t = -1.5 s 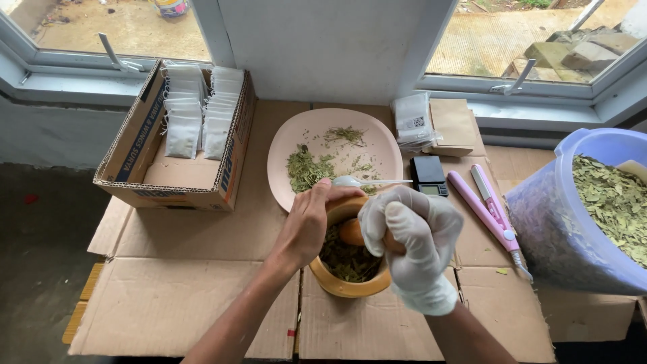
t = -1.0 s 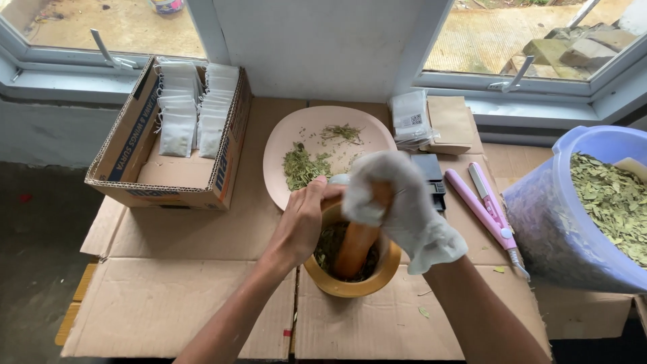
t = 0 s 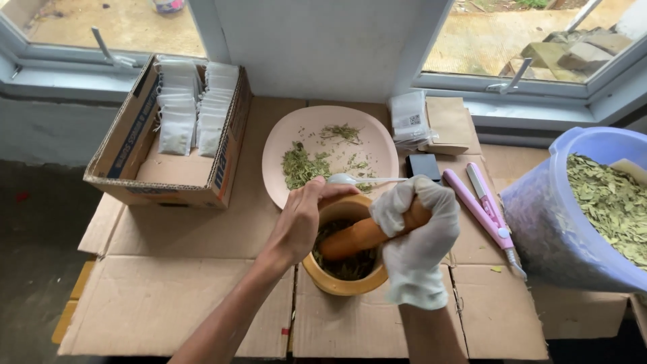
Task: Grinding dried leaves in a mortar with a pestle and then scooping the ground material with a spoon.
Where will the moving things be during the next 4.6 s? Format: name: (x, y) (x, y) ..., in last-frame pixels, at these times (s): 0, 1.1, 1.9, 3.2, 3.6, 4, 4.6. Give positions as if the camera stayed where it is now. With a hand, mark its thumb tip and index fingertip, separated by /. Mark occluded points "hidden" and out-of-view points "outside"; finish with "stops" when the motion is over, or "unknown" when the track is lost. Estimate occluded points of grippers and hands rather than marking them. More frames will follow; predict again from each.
wooden pestle: (372, 232) (366, 225) (355, 272) (372, 244) (351, 234) (360, 231) (376, 227)
left hand: (316, 180)/(363, 195) (317, 179)/(362, 192) (317, 178)/(358, 193) (320, 181)/(365, 194) (321, 186)/(348, 200) (324, 186)/(353, 208) (319, 184)/(363, 194)
right hand: (411, 187)/(408, 210) (388, 175)/(382, 190) (365, 258)/(353, 279) (367, 215)/(366, 250) (343, 200)/(346, 229) (342, 182)/(353, 222) (388, 170)/(384, 195)

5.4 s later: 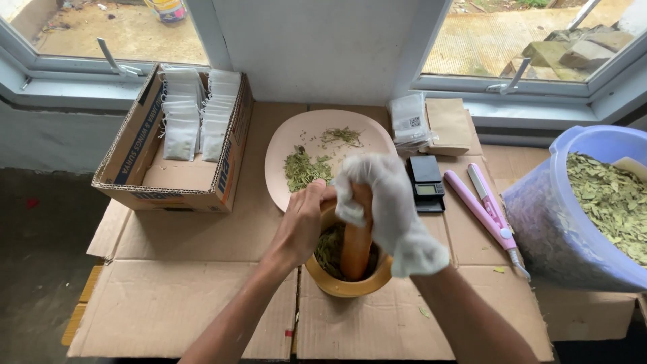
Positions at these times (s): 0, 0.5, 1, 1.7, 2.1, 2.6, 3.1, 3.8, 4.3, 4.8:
wooden pestle: (358, 232) (362, 245) (357, 244) (368, 249) (367, 227) (373, 239) (385, 227) (344, 241) (350, 227) (344, 239)
left hand: (322, 187)/(356, 201) (318, 185)/(365, 196) (319, 185)/(366, 196) (319, 187)/(365, 194) (320, 187)/(359, 205) (317, 186)/(362, 195) (316, 186)/(363, 198) (313, 189)/(342, 202) (323, 187)/(358, 195) (318, 186)/(349, 207)
right hand: (339, 179)/(346, 207) (361, 208)/(358, 247) (328, 225)/(340, 264) (364, 208)/(367, 234) (346, 174)/(355, 214) (382, 198)/(382, 225) (425, 182)/(408, 211) (302, 215)/(315, 235) (360, 177)/(377, 216) (306, 217)/(328, 252)

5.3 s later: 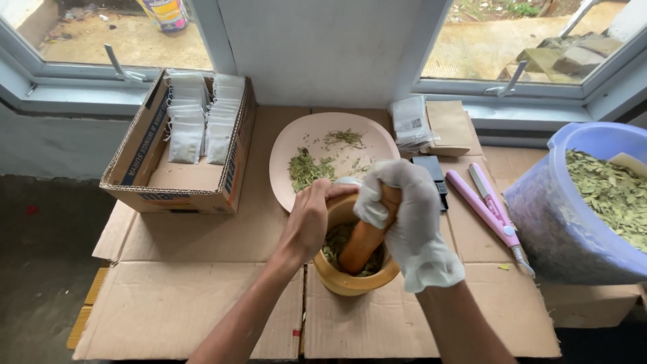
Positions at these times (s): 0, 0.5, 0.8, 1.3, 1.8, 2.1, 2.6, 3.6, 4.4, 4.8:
wooden pestle: (368, 232) (394, 233) (372, 239) (356, 229) (353, 232) (365, 224) (354, 236) (378, 219) (379, 220) (360, 240)
left hand: (324, 183)/(366, 195) (326, 182)/(372, 190) (325, 183)/(371, 192) (335, 202)/(344, 207) (324, 183)/(368, 188) (328, 190)/(347, 211) (325, 184)/(370, 188) (325, 184)/(372, 190) (327, 183)/(357, 195) (325, 181)/(369, 192)
right hand: (375, 175)/(372, 198) (455, 171)/(437, 201) (377, 190)/(380, 221) (323, 185)/(315, 203) (366, 186)/(352, 213) (342, 190)/(354, 224) (355, 198)/(350, 228) (395, 174)/(379, 204) (362, 160)/(362, 184) (330, 222)/(346, 253)

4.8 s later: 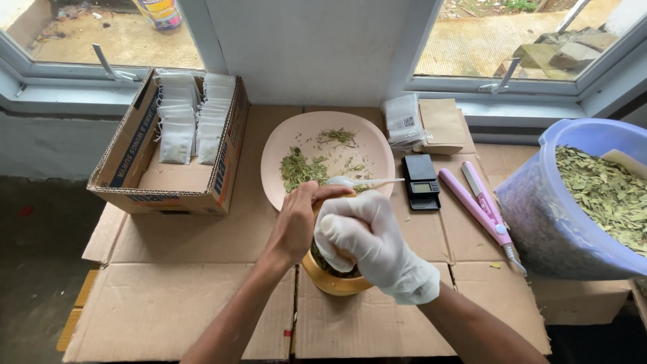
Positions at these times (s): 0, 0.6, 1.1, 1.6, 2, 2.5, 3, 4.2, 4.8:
wooden pestle: (344, 243) (353, 232) (360, 230) (367, 237) (354, 215) (341, 221) (360, 226) (346, 231) (345, 239)
left hand: (312, 182)/(357, 193) (317, 180)/(356, 198) (312, 185)/(357, 189) (310, 183)/(356, 191) (318, 190)/(353, 195) (303, 200)/(326, 201) (308, 184)/(353, 190) (311, 189)/(333, 205) (323, 182)/(357, 205)
right hand: (313, 225)/(329, 256) (359, 180)/(359, 198) (363, 193)/(359, 228) (365, 184)/(375, 215) (371, 157)/(365, 181) (302, 205)/(316, 233) (360, 163)/(364, 180) (314, 203)/(329, 229) (349, 184)/(348, 218)

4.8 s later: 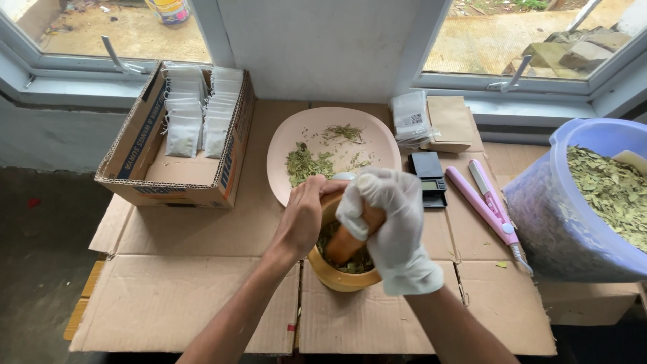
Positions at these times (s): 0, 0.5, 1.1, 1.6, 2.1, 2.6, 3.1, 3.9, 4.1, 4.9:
wooden pestle: (354, 235) (369, 223) (365, 234) (367, 223) (347, 222) (366, 214) (367, 215) (365, 222) (352, 234) (356, 225)
left hand: (332, 178)/(365, 202) (320, 181)/(355, 192) (325, 180)/(348, 197) (319, 179)/(364, 185) (332, 198)/(330, 203) (322, 178)/(361, 189) (323, 178)/(365, 184) stops
right hand: (359, 179)/(357, 213) (352, 168)/(352, 190) (339, 195)/(342, 231) (395, 157)/(389, 191) (302, 214)/(316, 241) (354, 165)/(357, 189) (384, 148)/(379, 169) (380, 169)/(375, 195) (359, 194)/(350, 230) (360, 181)/(360, 220)

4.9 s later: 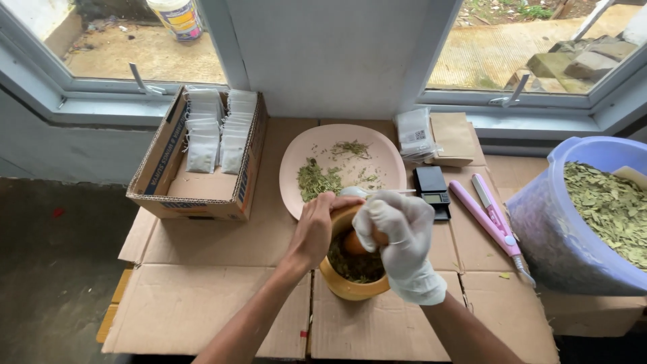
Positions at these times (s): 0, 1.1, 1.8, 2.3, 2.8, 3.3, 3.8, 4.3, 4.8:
wooden pestle: (364, 241) (367, 245) (362, 243) (364, 246) (375, 242) (380, 224) (365, 229) (364, 241) (426, 233)
left hand: (332, 197)/(373, 204) (331, 198)/(375, 204) (331, 202)/(357, 207) (318, 208)/(358, 199) (341, 224)/(366, 185) (331, 218)/(351, 179) (328, 216)/(348, 179) (329, 215)/(350, 184) (344, 223)/(362, 195)
right hand: (367, 201)/(368, 236) (390, 203)/(376, 228) (339, 225)/(362, 256) (361, 201)/(361, 237) (376, 193)/(373, 217) (429, 174)/(409, 192) (335, 201)/(344, 231) (368, 191)/(365, 221) (487, 182)/(458, 215)

